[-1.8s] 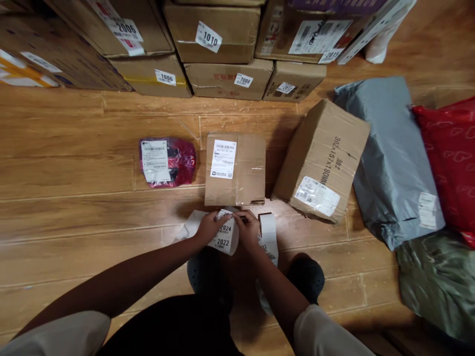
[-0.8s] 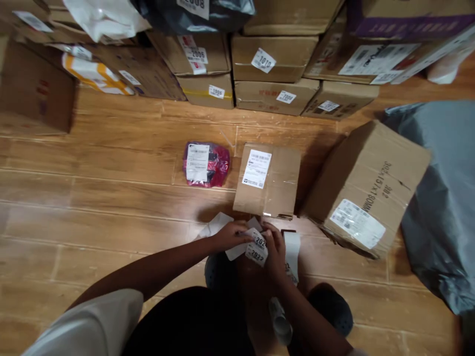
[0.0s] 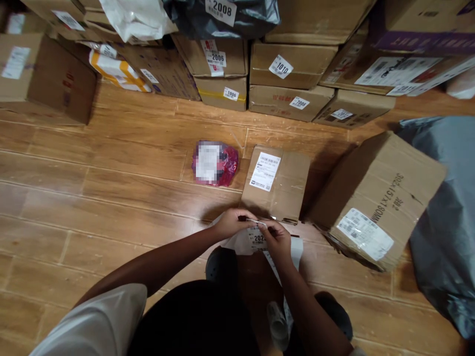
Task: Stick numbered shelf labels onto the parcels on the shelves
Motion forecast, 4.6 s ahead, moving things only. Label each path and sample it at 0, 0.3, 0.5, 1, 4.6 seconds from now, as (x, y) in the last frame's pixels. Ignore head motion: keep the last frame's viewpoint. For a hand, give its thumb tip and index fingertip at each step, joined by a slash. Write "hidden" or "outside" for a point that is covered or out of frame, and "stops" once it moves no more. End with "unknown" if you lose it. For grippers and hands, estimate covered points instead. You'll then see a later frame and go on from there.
long strip of numbered labels: (256, 241) (256, 237) (254, 234) (245, 250) (235, 109)
white 2024 sticker: (257, 223) (256, 218) (254, 217) (239, 219) hidden
white 2022 sticker: (258, 238) (255, 233) (254, 231) (243, 234) hidden
left hand: (258, 225)/(257, 222) (254, 218)/(254, 216) (253, 215)/(253, 213) (239, 217)/(237, 217) unknown
right hand: (260, 225)/(260, 224) (259, 223)/(257, 223) (258, 222)/(256, 225) (240, 229)/(240, 234) unknown

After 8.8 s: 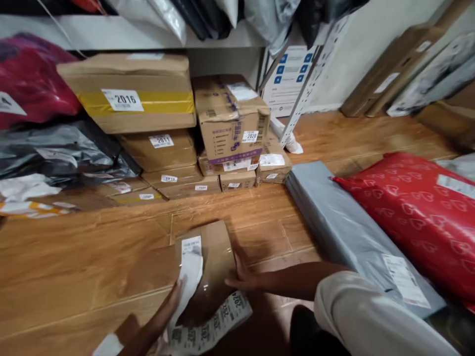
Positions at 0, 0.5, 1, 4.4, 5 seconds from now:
flat cardboard box with white shipping label: hidden (232, 256) (295, 258) hidden hidden

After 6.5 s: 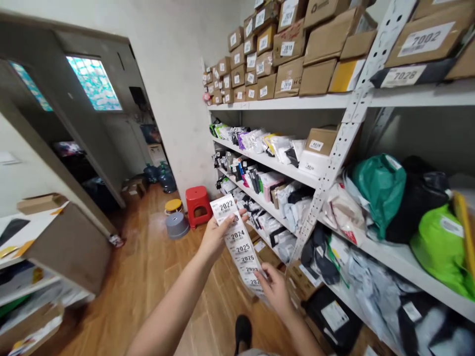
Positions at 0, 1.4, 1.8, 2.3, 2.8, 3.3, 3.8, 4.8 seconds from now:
long strip of numbered labels: (241, 247) (241, 127) (244, 129) (256, 126) (267, 135) (267, 126) (259, 118) (263, 112)
white 2022 sticker: (224, 207) (273, 118) (322, 81) (319, 82) (316, 82) stops
white 2023 sticker: (232, 222) (257, 121) (264, 112) (269, 107) (281, 117) (289, 95) (310, 50) (309, 50)
white 2024 sticker: (236, 236) (252, 127) (259, 121) (266, 117) (278, 128) (287, 107) (277, 89) (278, 66)
white 2025 sticker: (242, 249) (238, 122) (243, 118) (252, 120) (263, 131) (270, 109) (262, 96) (267, 78)
white 2026 sticker: (246, 260) (240, 131) (245, 127) (255, 126) (264, 136) (273, 120) (266, 105) (270, 87)
white 2027 sticker: (250, 271) (237, 134) (242, 131) (253, 130) (261, 139) (269, 126) (263, 111) (268, 96)
white 2028 sticker: (254, 283) (235, 137) (239, 133) (251, 133) (259, 141) (265, 130) (260, 116) (266, 105)
left hand: (236, 218)/(237, 209) (251, 108)/(254, 114) (255, 109)/(258, 112) (258, 109)/(262, 108) (265, 117)/(275, 119) (281, 98)/(285, 99) (267, 89)/(270, 95) (267, 69)/(273, 69)
right hand: (257, 274)/(258, 278) (251, 104)/(251, 105) (290, 78)/(292, 78) unknown

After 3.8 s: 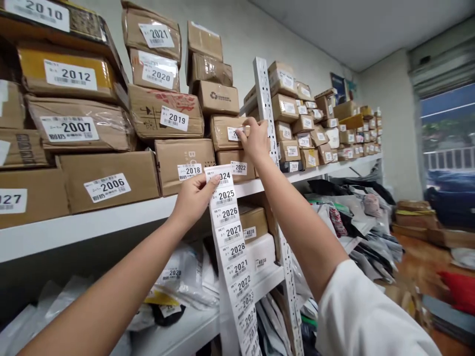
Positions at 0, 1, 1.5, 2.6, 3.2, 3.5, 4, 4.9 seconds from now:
long strip of numbered labels: (235, 257) (214, 235) (237, 219) (210, 224) (197, 222) (189, 227) (178, 231) (201, 223)
white 2024 sticker: (221, 177) (207, 138) (219, 96) (223, 98) stops
white 2025 sticker: (224, 196) (222, 153) (226, 133) (217, 126) (220, 65) (221, 64) (213, 67) (215, 67)
white 2026 sticker: (227, 214) (221, 172) (228, 150) (216, 144) (212, 161) (210, 166) (200, 153) (203, 140)
white 2027 sticker: (231, 232) (212, 193) (226, 163) (207, 163) (199, 176) (194, 184) (182, 174) (198, 160)
white 2028 sticker: (235, 250) (212, 213) (231, 179) (209, 182) (201, 195) (194, 203) (182, 195) (201, 179)
left hand: (222, 178)/(220, 189) (207, 135)/(206, 139) (217, 138)/(211, 139) (201, 123)/(201, 135) (196, 157)/(193, 160) (191, 165)/(189, 167) (171, 153)/(182, 157) (194, 142)/(190, 156)
right hand: (240, 129)/(245, 120) (204, 133)/(210, 133) (218, 88)/(222, 91) (202, 124)/(211, 123) (211, 57)/(219, 64) (214, 64)/(225, 44) (182, 77)/(189, 84) (190, 136)/(199, 136)

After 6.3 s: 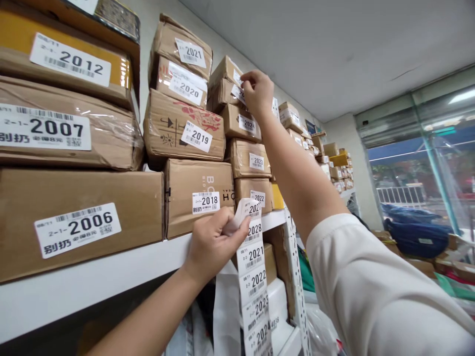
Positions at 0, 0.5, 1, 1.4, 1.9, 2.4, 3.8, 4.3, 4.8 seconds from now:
long strip of numbered labels: (254, 277) (264, 294) (288, 344) outside outside outside outside outside outside
white 2027 sticker: (251, 209) (253, 209) (256, 222) (316, 262) (308, 257) (288, 196) stops
white 2028 sticker: (252, 230) (257, 230) (270, 254) (336, 296) (324, 284) (329, 291) (307, 255) (290, 174) (289, 174)
left hand: (245, 223)/(226, 237) (250, 223)/(230, 240) (259, 238)/(249, 231) (331, 269)/(319, 269) (337, 279)/(314, 271) (346, 310)/(325, 304) (304, 263)/(299, 294) (320, 291)/(310, 330) (336, 332)/outside
right hand: (246, 83)/(238, 81) (257, 111)/(250, 107) (289, 205)/(271, 188) (342, 267)/(337, 254) (338, 258)/(332, 257) (300, 197)/(301, 200) (324, 246)/(317, 244) (295, 169)/(298, 172) (296, 177)/(292, 173)

